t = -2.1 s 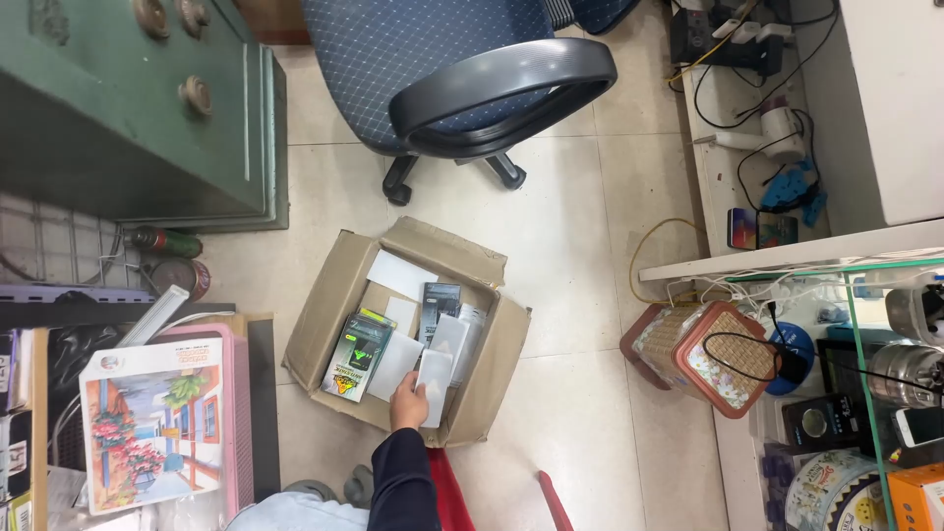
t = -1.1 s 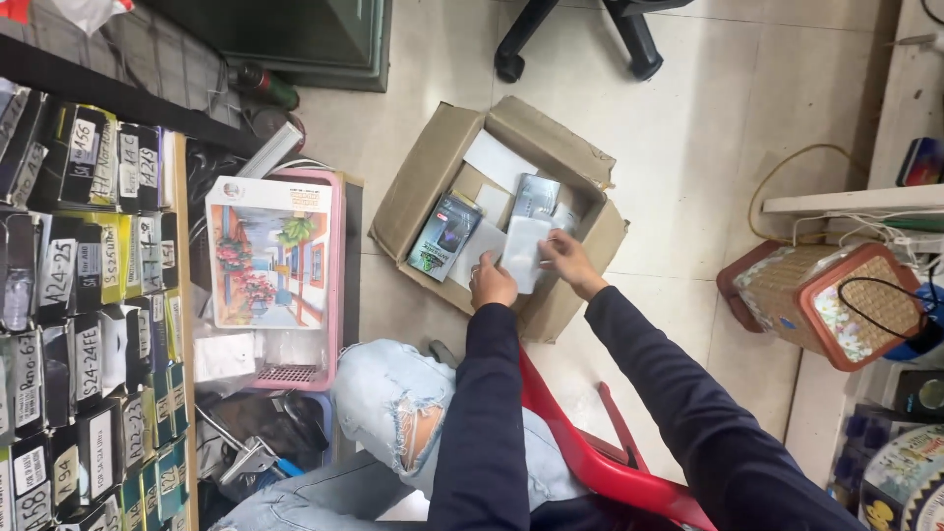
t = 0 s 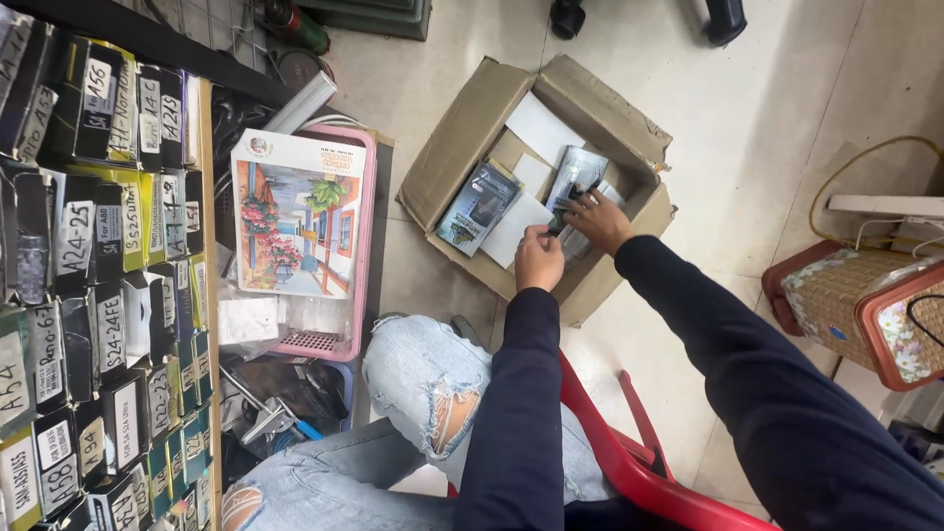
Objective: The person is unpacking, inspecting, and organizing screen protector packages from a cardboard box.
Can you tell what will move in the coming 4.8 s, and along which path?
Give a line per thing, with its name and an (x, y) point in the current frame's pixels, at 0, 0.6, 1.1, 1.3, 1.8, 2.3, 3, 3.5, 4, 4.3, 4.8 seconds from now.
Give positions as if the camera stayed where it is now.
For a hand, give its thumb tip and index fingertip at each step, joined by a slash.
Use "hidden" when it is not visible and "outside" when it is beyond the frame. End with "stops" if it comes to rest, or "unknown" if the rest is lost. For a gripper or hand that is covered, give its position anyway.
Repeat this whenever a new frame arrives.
stack of white screen protector sleeves: (578, 236) (608, 215) (570, 243) (546, 247) (526, 236) (509, 224) (478, 234) (459, 308) (452, 423) outside outside
anti-static Super Glass screen protector box: (575, 181) (575, 181) (575, 181) (575, 181) (575, 181) (575, 181) (575, 181) (574, 189) (557, 201) (517, 323) (299, 488)
left hand: (551, 242)/(547, 233) (569, 225)/(568, 220) (591, 216)/(515, 197) (543, 210)/(501, 207) (507, 191)/(496, 200) (496, 195)/(463, 216) (468, 202)/(488, 204) (453, 282)/(469, 264) (440, 414)/(480, 377) outside outside
right hand: (588, 227)/(573, 222) (585, 239)/(583, 239) (566, 251)/(575, 236) (547, 247)/(550, 225) (548, 214)/(516, 219) (524, 240)/(528, 210) (573, 194)/(580, 199) (544, 195)/(606, 193) (539, 199)/(575, 183) (507, 354)/(488, 300) (289, 523)/(300, 450)

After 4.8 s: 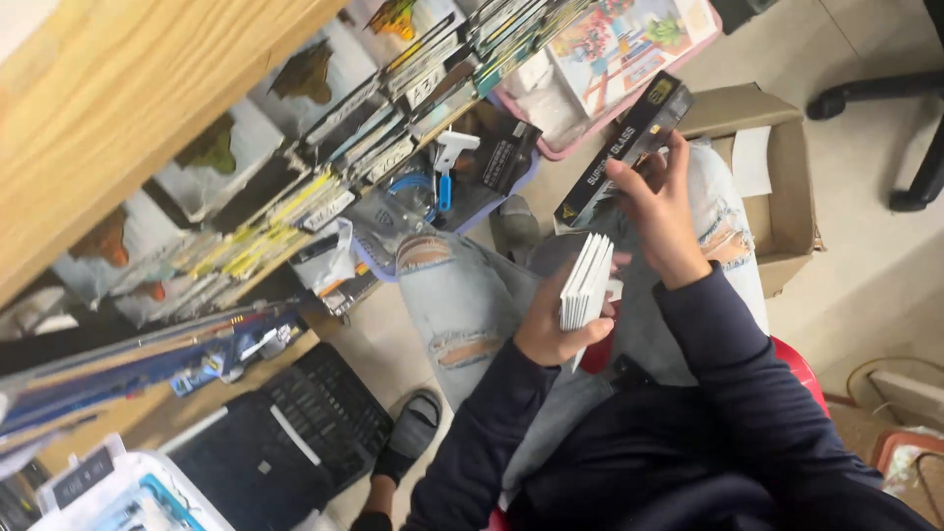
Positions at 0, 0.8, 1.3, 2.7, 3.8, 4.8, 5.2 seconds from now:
stack of white screen protector sleeves: (587, 288) (572, 256) (561, 270) (540, 283) (549, 244) hidden hidden
anti-static Super Glass screen protector box: (622, 152) (645, 154) (628, 160) (552, 203) (553, 206) (560, 194) (559, 196)
left hand: (612, 322)/(610, 257) (594, 287)/(583, 235) (591, 279)/(570, 240) (485, 251)/(531, 250) (570, 253)/(531, 228) (560, 244)/(536, 205) (560, 244)/(538, 204)
right hand: (616, 160)/(654, 125) (635, 164)/(657, 133) (619, 175)/(634, 130) (549, 182)/(543, 199) (556, 183)/(536, 216) (556, 174)/(546, 198) (558, 172)/(549, 197)

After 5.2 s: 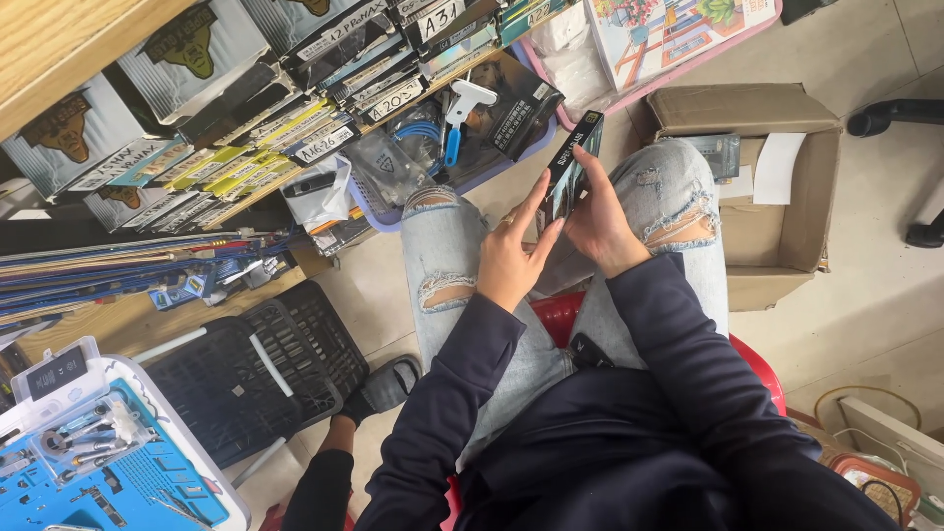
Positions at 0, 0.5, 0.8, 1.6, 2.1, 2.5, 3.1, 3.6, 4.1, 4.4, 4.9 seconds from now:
anti-static Super Glass screen protector box: (568, 168) (570, 170) (570, 171) (558, 176) (571, 166) (595, 162) (800, 162) (740, 175) (695, 160) (697, 147) (720, 157)
left hand: (563, 222)/(547, 175) (554, 218)/(554, 180) (553, 218)/(554, 182) (552, 214)/(552, 180) (555, 213)/(555, 182) (514, 213)/(520, 176) (556, 226)/(573, 218) (564, 228)/(572, 222) (566, 242)/(569, 238) (563, 242)/(567, 239) (564, 237)/(567, 231)
right hand: (575, 144)/(560, 170) (577, 146)/(562, 172) (575, 144)/(561, 170) (565, 147)/(549, 175) (561, 152)/(565, 168) (619, 130)/(621, 139) (821, 156)/(815, 168) (744, 181)/(740, 190) (669, 173)/(696, 188) (704, 145)/(698, 149) outside

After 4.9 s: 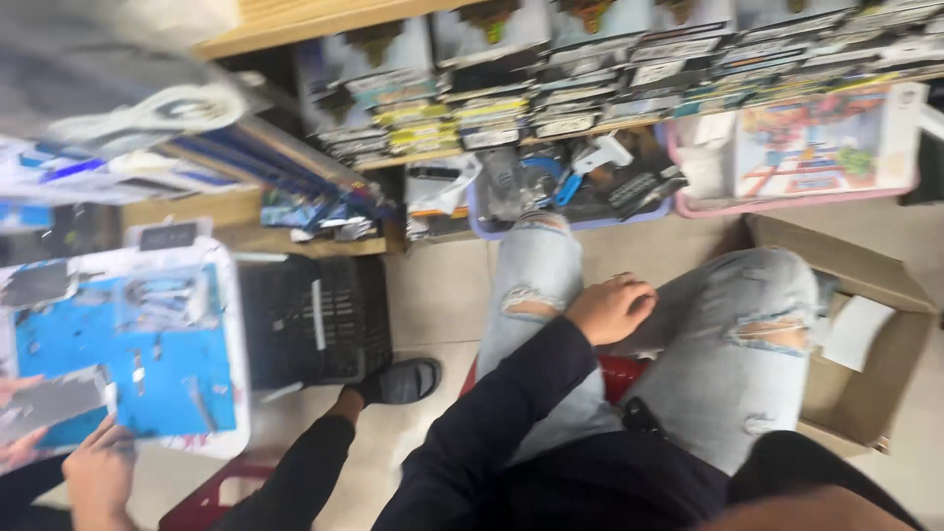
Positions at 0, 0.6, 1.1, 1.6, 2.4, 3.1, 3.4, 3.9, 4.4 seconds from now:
anti-static Super Glass screen protector box: (823, 292) (823, 292) (823, 292) (823, 292) (823, 292) (826, 269) (845, 280) (893, 182) (525, 272)
left hand: (650, 305)/(652, 302) (545, 241)/(546, 225) (363, 171)/(329, 118) (376, 163)/(347, 109) (544, 287)/(528, 246) (562, 273)/(550, 238) (559, 278)/(549, 238) (579, 298)/(579, 264) (534, 301)/(502, 318)
right hand: outside (938, 261)/(809, 284) (662, 250)/(643, 260) (626, 269)/(621, 267) (797, 310)/(789, 305) (773, 307)/(753, 319) (825, 315)/(819, 324) (811, 267)/(790, 255) (631, 289)/(616, 286)

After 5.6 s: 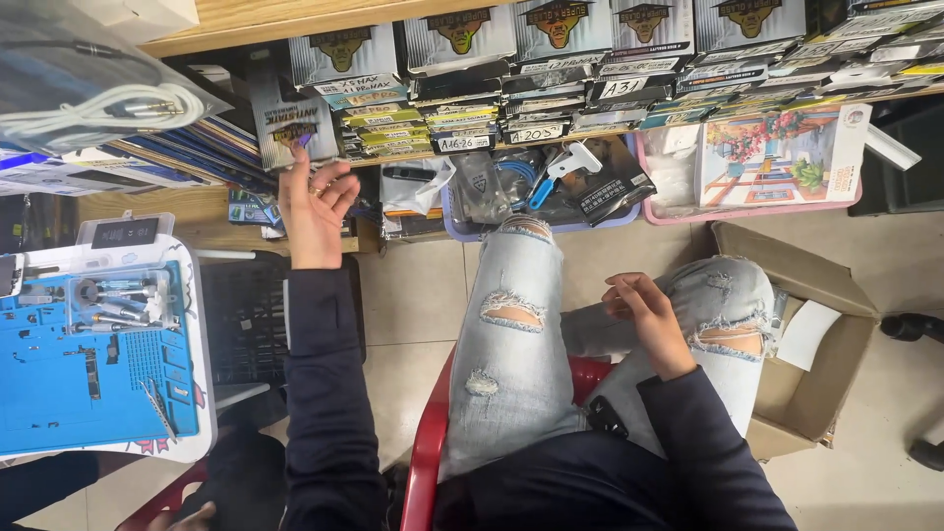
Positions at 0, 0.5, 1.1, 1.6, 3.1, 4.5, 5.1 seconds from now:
anti-static Super Glass screen protector box: (292, 115) (281, 98) hidden hidden hidden (283, 105) (283, 105)
screen protector box labeled XR-11: hidden hidden (744, 296) (744, 296) (744, 234) (571, 271) (570, 270)
left hand: (297, 148)/(312, 172) (310, 136)/(323, 149) (568, 295)/(558, 250) (570, 299)/(568, 254) (562, 292)/(558, 245) (564, 271)/(578, 245) (564, 274)/(573, 239)
right hand: (619, 283)/(607, 283) (619, 282)/(606, 281) (798, 297)/(791, 289) (708, 311)/(697, 322) (782, 267)/(739, 276) (625, 309)/(644, 297) (658, 303)/(635, 305)

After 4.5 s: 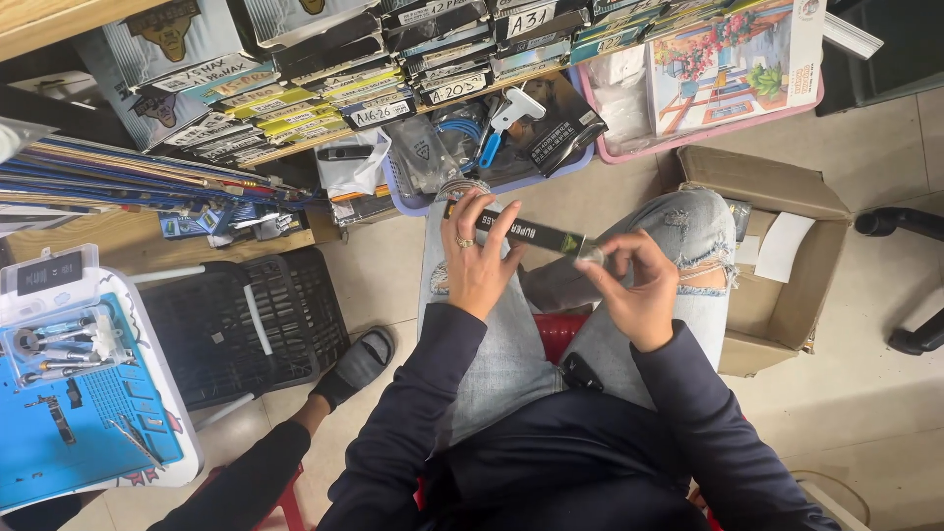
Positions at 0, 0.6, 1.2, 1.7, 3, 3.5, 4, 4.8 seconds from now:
screen protector box labeled XR-11: (519, 232) (517, 231) (533, 241) (516, 219) (586, 225) (817, 184) (793, 308) (784, 288)
single white screen protector sleeve: hidden hidden hidden (676, 214) (577, 261) (554, 228) (564, 225) (578, 229)
left hand: (514, 231)/(518, 204) (516, 234)/(511, 198) (525, 234)/(542, 217) (513, 225)/(505, 195) (563, 259)/(559, 273) (531, 231)/(540, 227) (544, 239)/(550, 233) (541, 245)/(569, 227)
right hand: (576, 264)/(593, 248) (604, 254)/(583, 260) (593, 260)/(593, 264) (741, 213)/(738, 213) (633, 217)/(633, 210) (867, 205)/(852, 192) (794, 324)/(779, 321) (618, 202)/(603, 196)

